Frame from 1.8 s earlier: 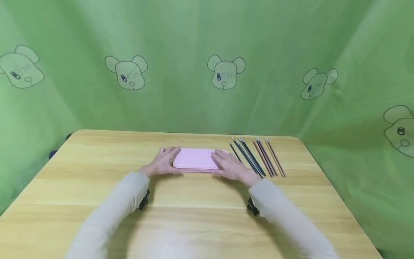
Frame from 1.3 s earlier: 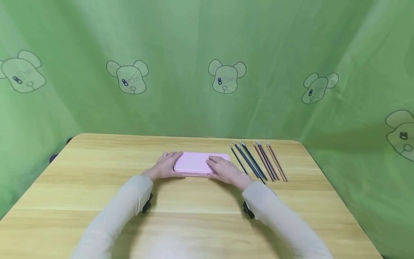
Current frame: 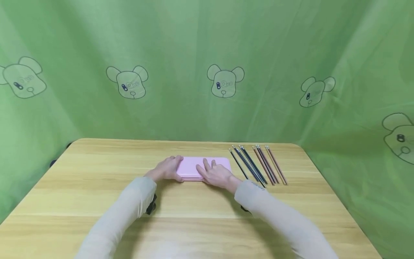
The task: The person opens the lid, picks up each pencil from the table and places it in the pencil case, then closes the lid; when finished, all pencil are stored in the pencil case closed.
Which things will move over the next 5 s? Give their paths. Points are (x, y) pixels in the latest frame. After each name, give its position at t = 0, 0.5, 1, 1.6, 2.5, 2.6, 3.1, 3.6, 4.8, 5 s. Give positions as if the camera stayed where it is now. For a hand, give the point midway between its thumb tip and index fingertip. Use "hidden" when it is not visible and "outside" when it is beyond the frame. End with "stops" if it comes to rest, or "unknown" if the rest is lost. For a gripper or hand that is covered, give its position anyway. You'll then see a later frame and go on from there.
right hand: (210, 171) (212, 168) (212, 167) (213, 169) (234, 144) (233, 144) (234, 155) (234, 160) (235, 161) (239, 161)

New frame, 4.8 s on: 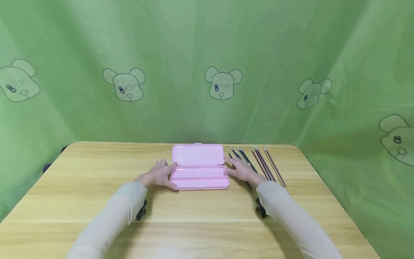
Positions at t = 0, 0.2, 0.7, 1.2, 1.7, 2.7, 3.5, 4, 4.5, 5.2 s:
dark pencil: (240, 170) (240, 170) (240, 170) (240, 171) (240, 169) (216, 167) (200, 176) stops
right hand: (234, 163) (238, 163) (246, 167) (246, 168) (248, 165) (226, 169) (211, 174) (211, 174) (213, 172) (241, 164)

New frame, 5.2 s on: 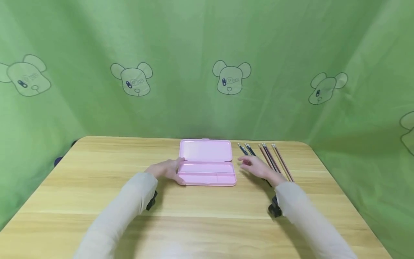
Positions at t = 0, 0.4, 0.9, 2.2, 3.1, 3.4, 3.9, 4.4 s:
dark pencil: (246, 153) (250, 160) (250, 160) (247, 156) (222, 162) (212, 163) (205, 169) (205, 171)
right hand: (249, 162) (259, 161) (258, 161) (257, 157) (235, 163) (228, 164) (219, 167) (219, 169)

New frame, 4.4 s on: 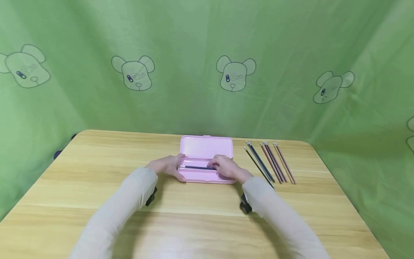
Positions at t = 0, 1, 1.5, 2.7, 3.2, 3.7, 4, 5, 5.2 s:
dark pencil: (259, 168) (259, 168) (259, 168) (255, 167) (249, 158) (227, 162) (216, 163) (206, 166) (207, 166)
right hand: (220, 166) (234, 161) (257, 158) (263, 164) (257, 156) (237, 161) (228, 163) (217, 165) (218, 166)

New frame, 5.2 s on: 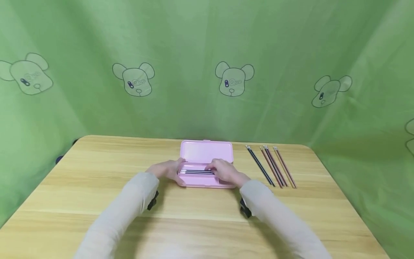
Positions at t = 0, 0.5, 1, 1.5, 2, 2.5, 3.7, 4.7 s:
dark pencil: (260, 166) (260, 166) (260, 166) (260, 166) (255, 167) (255, 167) (246, 160) (205, 167)
right hand: (218, 170) (218, 167) (234, 164) (257, 163) (265, 163) (265, 163) (258, 157) (222, 165)

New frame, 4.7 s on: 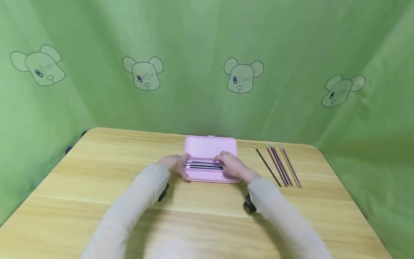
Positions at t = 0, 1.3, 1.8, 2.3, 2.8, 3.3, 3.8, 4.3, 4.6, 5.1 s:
dark pencil: (268, 166) (268, 166) (268, 166) (264, 164) (267, 165) (257, 158) (225, 161) (210, 162) stops
right hand: (227, 162) (237, 158) (267, 154) (275, 165) (275, 167) (267, 158) (239, 161) (227, 162) (224, 162) (223, 162)

